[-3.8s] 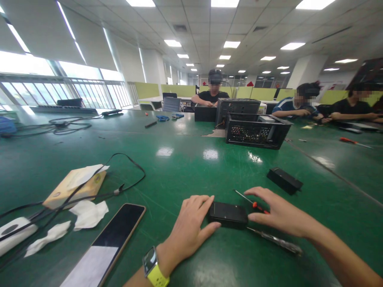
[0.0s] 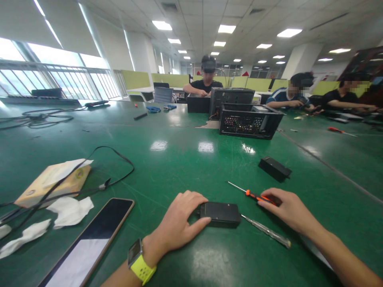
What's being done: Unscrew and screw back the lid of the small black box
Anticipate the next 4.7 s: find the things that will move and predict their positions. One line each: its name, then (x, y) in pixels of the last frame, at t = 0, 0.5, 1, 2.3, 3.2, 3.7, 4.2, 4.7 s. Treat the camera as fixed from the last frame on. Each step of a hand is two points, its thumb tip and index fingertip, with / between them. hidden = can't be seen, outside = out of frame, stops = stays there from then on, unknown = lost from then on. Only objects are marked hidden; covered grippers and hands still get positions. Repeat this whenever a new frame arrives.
small black box: (220, 214) (221, 215) (222, 214) (222, 214) (221, 212) (220, 214) (265, 185) (320, 184)
clear-handled tester screwdriver: (267, 231) (270, 226) (264, 230) (257, 217) (264, 223) (269, 230) stops
left hand: (210, 219)/(210, 205) (210, 219)/(210, 205) (209, 219)/(210, 205) (209, 219)/(210, 204) (208, 218)/(208, 204) (209, 221)/(209, 204) (204, 215)/(204, 193) (201, 211)/(206, 198)
right hand: (260, 202)/(262, 199) (282, 236)/(279, 239) (272, 233)/(272, 239) (263, 222)/(256, 221) (266, 229)/(270, 234) (253, 232)/(249, 212) (266, 196)/(270, 182) (315, 182)/(333, 186)

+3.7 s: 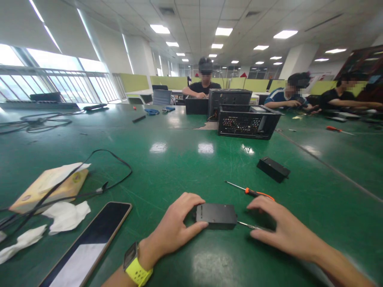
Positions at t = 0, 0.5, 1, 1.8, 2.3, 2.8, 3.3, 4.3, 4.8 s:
small black box: (216, 215) (261, 185) (319, 183) (317, 185) stops
small black box: (273, 169) (273, 169) (273, 169) (274, 169) (225, 203) (214, 215) stops
orange and black screwdriver: (253, 193) (253, 193) (253, 193) (253, 193) (253, 193) (257, 185) (263, 199) (233, 191) (233, 192)
left hand: (206, 223)/(206, 205) (201, 217)/(201, 194) (199, 213)/(203, 200) (201, 215)/(205, 203) (205, 221)/(202, 189) (206, 220)/(205, 203) (207, 221)/(206, 204) stops
right hand: (251, 233)/(247, 213) (263, 196)/(267, 182) (313, 180)/(330, 184) (274, 174)/(287, 166) (237, 212)/(233, 196) (265, 187)/(260, 190) (270, 192)/(269, 202) (237, 175)/(225, 180) (248, 175)/(241, 180)

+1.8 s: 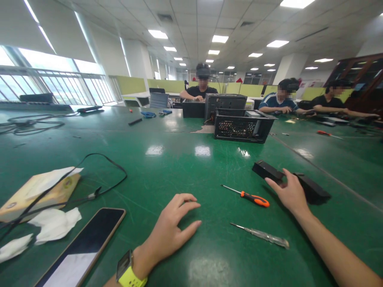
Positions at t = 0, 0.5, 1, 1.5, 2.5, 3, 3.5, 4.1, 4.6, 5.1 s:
small black box: (268, 172) (221, 207) (209, 220) (209, 220) (209, 219) (210, 220) (217, 217) stops
orange and black screwdriver: (248, 196) (248, 196) (252, 189) (257, 203) (227, 195) (227, 197) (227, 196) (233, 190) (238, 184) (230, 187)
left hand: (197, 220)/(201, 208) (201, 226)/(198, 193) (202, 226)/(201, 208) (203, 226)/(202, 209) (205, 228)/(203, 210) (205, 228)/(203, 210) (251, 256)/(219, 236) (261, 224)/(243, 237) (262, 223)/(236, 239) (213, 240)/(205, 196)
right hand: (268, 178)/(281, 169) (233, 216)/(228, 200) (260, 190)/(255, 194) (264, 196)/(264, 205) (232, 180)/(220, 185) (242, 179)/(235, 185) (244, 167)/(233, 179) (229, 171)/(230, 188) (223, 178)/(227, 192) (224, 173)/(226, 176)

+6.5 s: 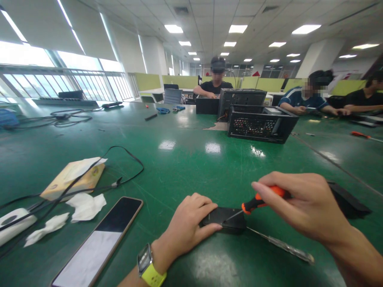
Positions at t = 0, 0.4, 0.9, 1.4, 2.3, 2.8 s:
orange and black screwdriver: (253, 205) (263, 207) (260, 216) stops
clear-handled tester screwdriver: (281, 244) (281, 244) (279, 239) (280, 242) (260, 228) (267, 230)
right hand: (258, 185)/(260, 195) (272, 210)/(268, 203) (290, 257)/(285, 255) (290, 254)/(284, 255) (259, 233)/(251, 229) (266, 233)/(252, 225)

